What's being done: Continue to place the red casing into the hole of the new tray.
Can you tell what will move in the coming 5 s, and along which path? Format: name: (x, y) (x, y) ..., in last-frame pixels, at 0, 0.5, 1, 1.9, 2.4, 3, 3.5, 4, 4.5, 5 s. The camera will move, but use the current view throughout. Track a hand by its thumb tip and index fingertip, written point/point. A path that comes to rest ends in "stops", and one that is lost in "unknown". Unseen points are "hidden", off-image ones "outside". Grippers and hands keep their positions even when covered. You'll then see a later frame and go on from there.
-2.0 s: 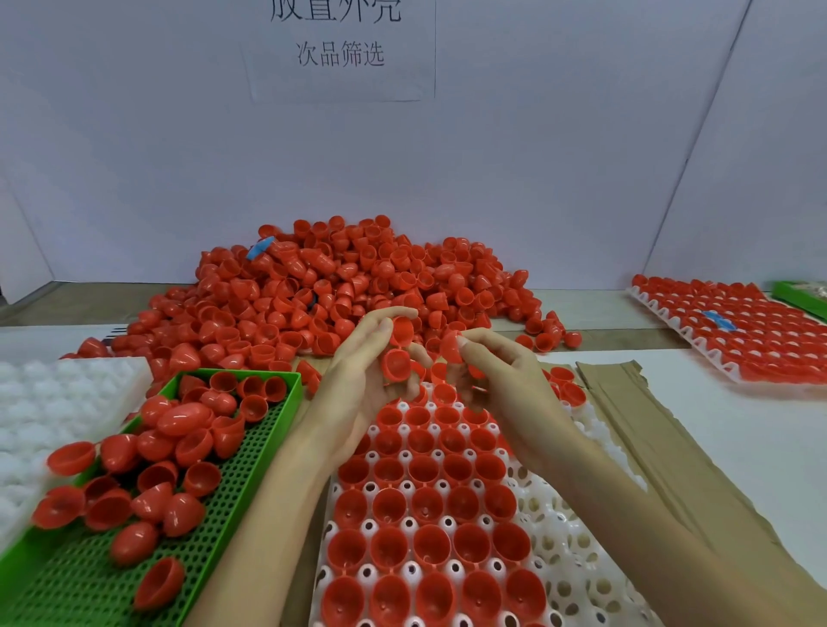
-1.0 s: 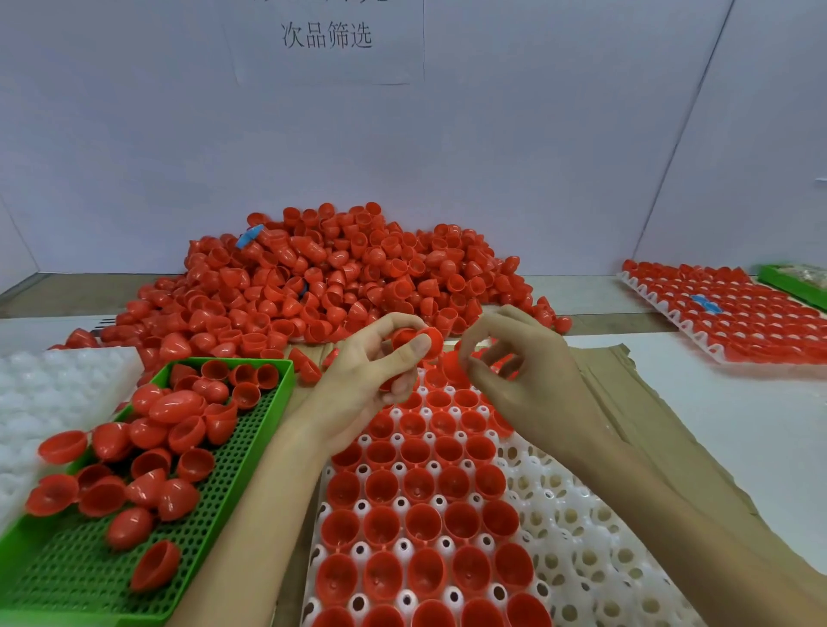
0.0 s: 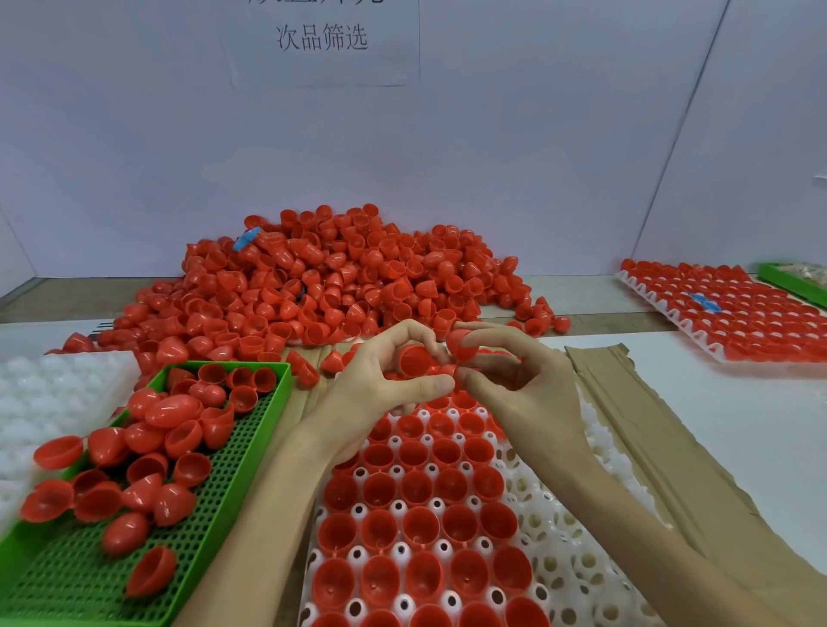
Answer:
red hinged plastic casing: (459, 352) (459, 354) (461, 353) (490, 380) (486, 385) (523, 450) (516, 468) stops
red hinged plastic casing: (413, 361) (409, 358) (410, 362) (413, 384) (419, 406) (357, 360) stops
left hand: (459, 386)/(441, 359) (449, 382)/(433, 358) (449, 371)/(434, 363) (441, 350)/(461, 362) (469, 382)/(474, 405) (377, 317)/(390, 321) (381, 318)/(396, 323) (379, 319)/(394, 324) (378, 307)/(399, 324) (381, 313)/(401, 327)
right hand: (456, 374)/(456, 345) (461, 372)/(458, 335) (456, 365)/(457, 337) (505, 403)/(487, 384) (497, 398)/(479, 390) (519, 451)/(512, 454) (507, 470)/(491, 457) (528, 460)/(498, 450) (508, 465)/(490, 449) (499, 465)/(489, 466)

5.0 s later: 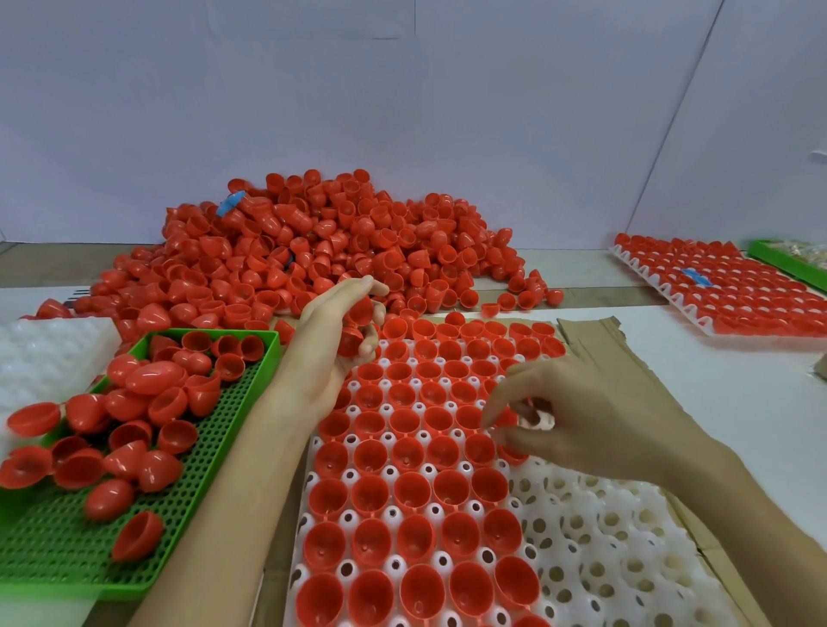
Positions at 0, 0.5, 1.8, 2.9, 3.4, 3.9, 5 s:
red hinged plastic casing: (354, 327) (354, 327) (420, 336) (439, 334) (453, 328) (434, 295) (384, 277)
red plastic half shell: (481, 447) (473, 426) (445, 448) (445, 448) (445, 448) (445, 448) (448, 424)
left hand: (373, 278)/(393, 293) (373, 278)/(391, 292) (418, 304)/(436, 291) (458, 369)/(472, 307) (456, 344)/(463, 309) (427, 309)/(432, 280) (395, 295)/(413, 272)
right hand: (491, 431)/(481, 433) (486, 425)/(481, 434) (430, 350)/(427, 330) (462, 350)/(466, 350) (461, 344)/(471, 352) (470, 334)/(467, 330) (443, 431)/(437, 414)

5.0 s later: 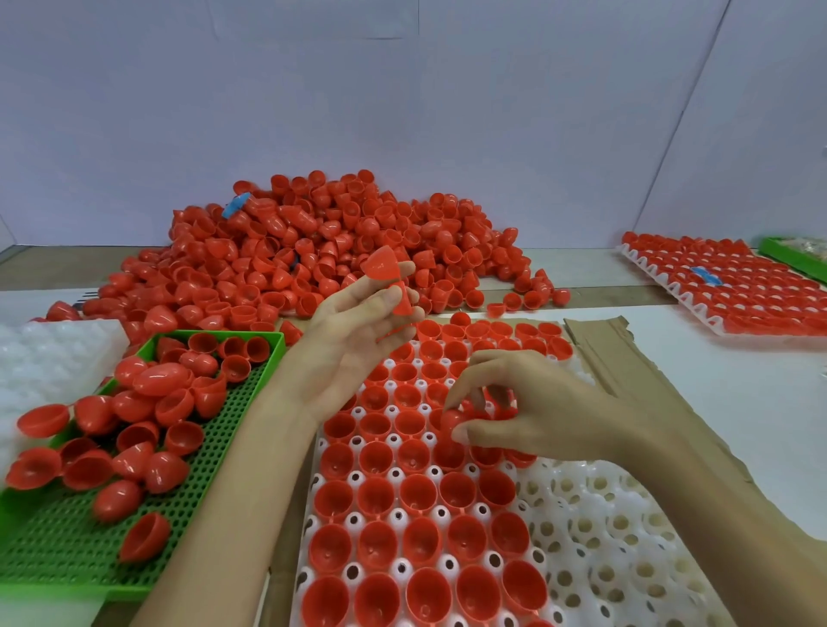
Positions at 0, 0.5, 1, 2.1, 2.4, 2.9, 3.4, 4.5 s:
red hinged plastic casing: (389, 278) (357, 280) (331, 282) (422, 301) (448, 321) (547, 496) (540, 508) (541, 507)
red plastic half shell: (454, 425) (335, 431) (213, 437) stops

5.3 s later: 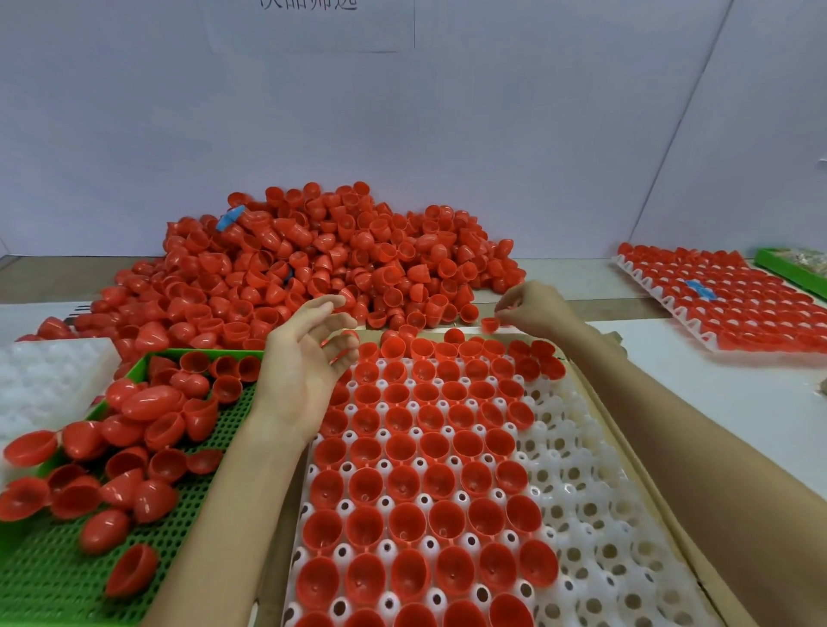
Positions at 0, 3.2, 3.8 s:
red hinged plastic casing: hidden (431, 302) (410, 326)
left hand: (332, 307)/(349, 301) (224, 293)/(241, 292) (395, 315)/(412, 297)
right hand: (497, 314)/(495, 314) (438, 284)/(445, 299) (438, 330)/(435, 333)

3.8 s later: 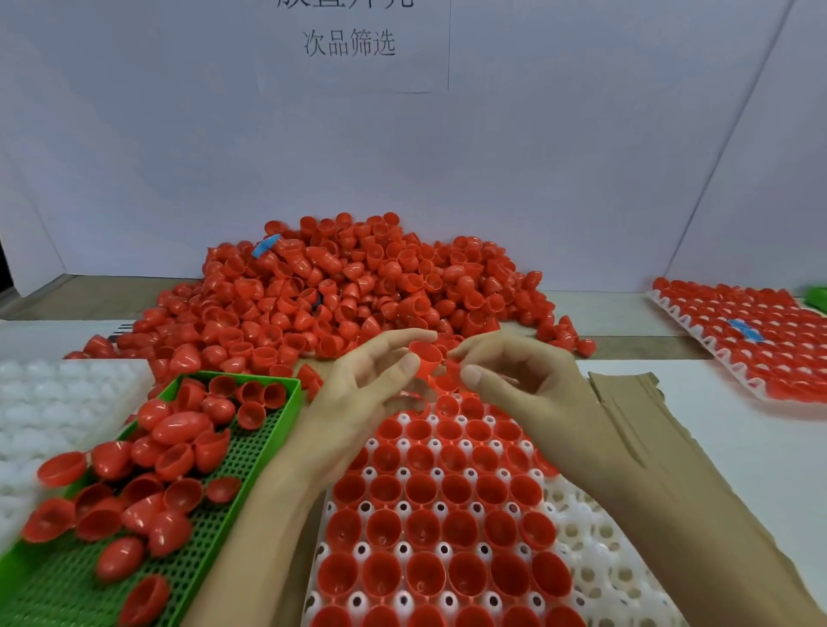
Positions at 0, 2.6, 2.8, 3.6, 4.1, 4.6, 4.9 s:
red hinged plastic casing: (435, 366) hidden hidden outside stops

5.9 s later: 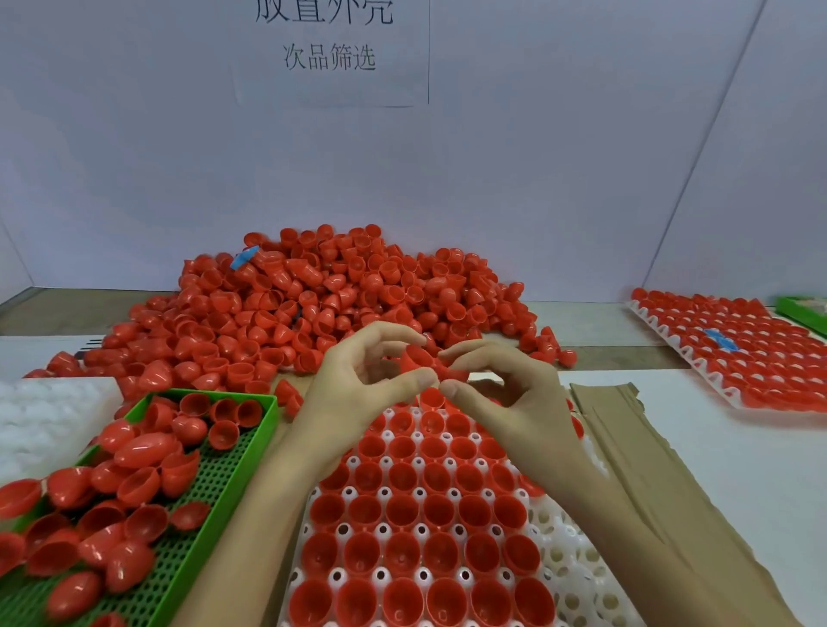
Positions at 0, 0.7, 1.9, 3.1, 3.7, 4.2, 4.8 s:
red hinged plastic casing: (430, 363) (435, 374) (267, 364) (171, 408) stops
red hinged plastic casing: hidden hidden hidden (450, 382) (462, 377) (487, 348) (562, 442)
left hand: (440, 373)/(430, 341) (433, 389)/(427, 350) (278, 347)/(296, 337) (437, 407)/(442, 367) (448, 422)/(464, 381) (431, 393)/(457, 361) (401, 370)/(431, 352)
right hand: (442, 383)/(444, 375) (452, 388)/(454, 377) (481, 380)/(464, 379) (458, 384)/(456, 355) (455, 387)/(453, 372) (496, 353)/(486, 329) (559, 448)/(550, 443)

